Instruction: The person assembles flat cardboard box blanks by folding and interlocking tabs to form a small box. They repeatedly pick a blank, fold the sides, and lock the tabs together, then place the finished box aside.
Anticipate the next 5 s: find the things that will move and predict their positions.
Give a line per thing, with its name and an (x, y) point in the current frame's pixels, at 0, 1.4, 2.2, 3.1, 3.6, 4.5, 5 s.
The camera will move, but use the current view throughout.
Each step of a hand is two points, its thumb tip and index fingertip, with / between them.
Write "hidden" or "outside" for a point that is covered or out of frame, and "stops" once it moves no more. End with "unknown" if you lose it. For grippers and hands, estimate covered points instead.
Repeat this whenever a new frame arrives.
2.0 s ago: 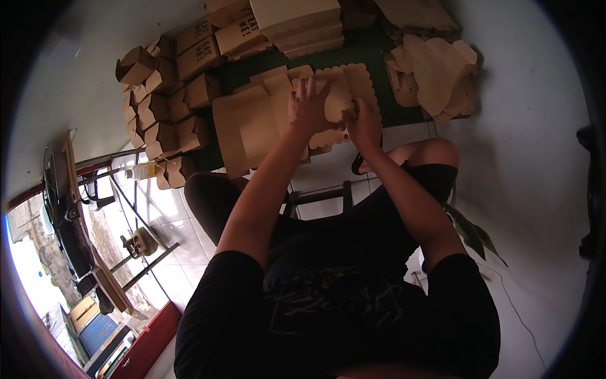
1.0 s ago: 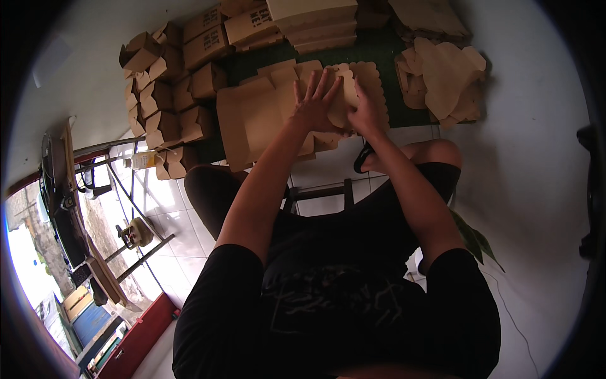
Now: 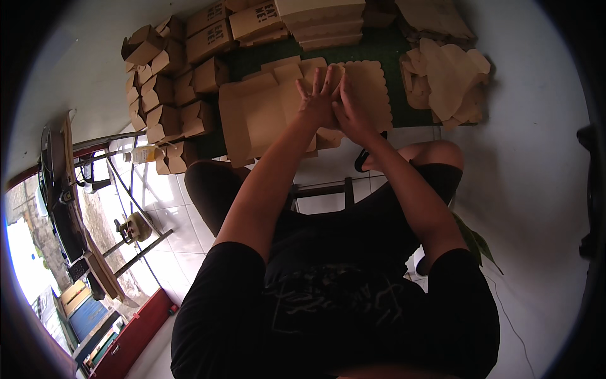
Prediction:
left hand: (345, 127)/(345, 77) (338, 76)/(335, 65) (340, 78)/(339, 69) (338, 79)/(340, 72) (343, 90)/(343, 74) (340, 94)/(342, 73) (339, 93)/(341, 71)
right hand: (335, 102)/(346, 76) (345, 122)/(342, 78) (352, 131)/(357, 108) (349, 134)/(350, 110) (343, 139)/(347, 113) (348, 93)/(345, 72) (356, 119)/(351, 101)

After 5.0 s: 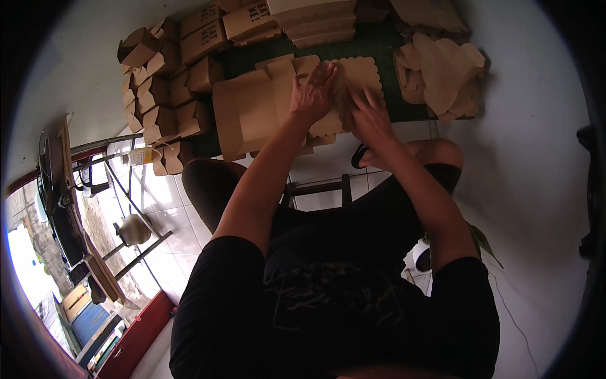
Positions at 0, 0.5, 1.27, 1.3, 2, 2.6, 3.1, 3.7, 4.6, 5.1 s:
brown cardboard box blank with scalloped edge: (280, 105) (281, 105) (280, 104) (280, 105) (279, 105) (279, 105) (296, 111) (295, 106) (304, 119) (304, 132)
right hand: (351, 115)/(346, 97) (357, 133)/(350, 116) (350, 93)/(342, 74) (350, 95)/(342, 75) (344, 102)/(356, 90) (354, 78)/(359, 73) (349, 71)/(348, 61) (352, 66)/(350, 60) (333, 55)/(327, 39) (308, 51)/(315, 42)

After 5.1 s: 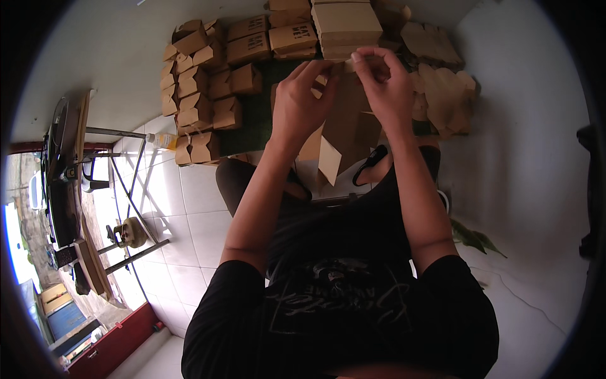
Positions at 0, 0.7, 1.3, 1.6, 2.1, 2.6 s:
brown cardboard box blank with scalloped edge: (346, 118) (343, 134) (344, 145) (346, 148) (346, 151) (350, 157)
left hand: (336, 79)/(332, 65) (330, 113)/(324, 107) (332, 132)/(328, 125) (335, 132)/(331, 126) (336, 133)/(333, 127) (340, 139)/(336, 134)
right hand: (356, 58)/(359, 54) (343, 108)/(345, 101) (349, 124)/(348, 111) (353, 126)/(351, 112) (351, 131)/(350, 118) (353, 137)/(355, 120)

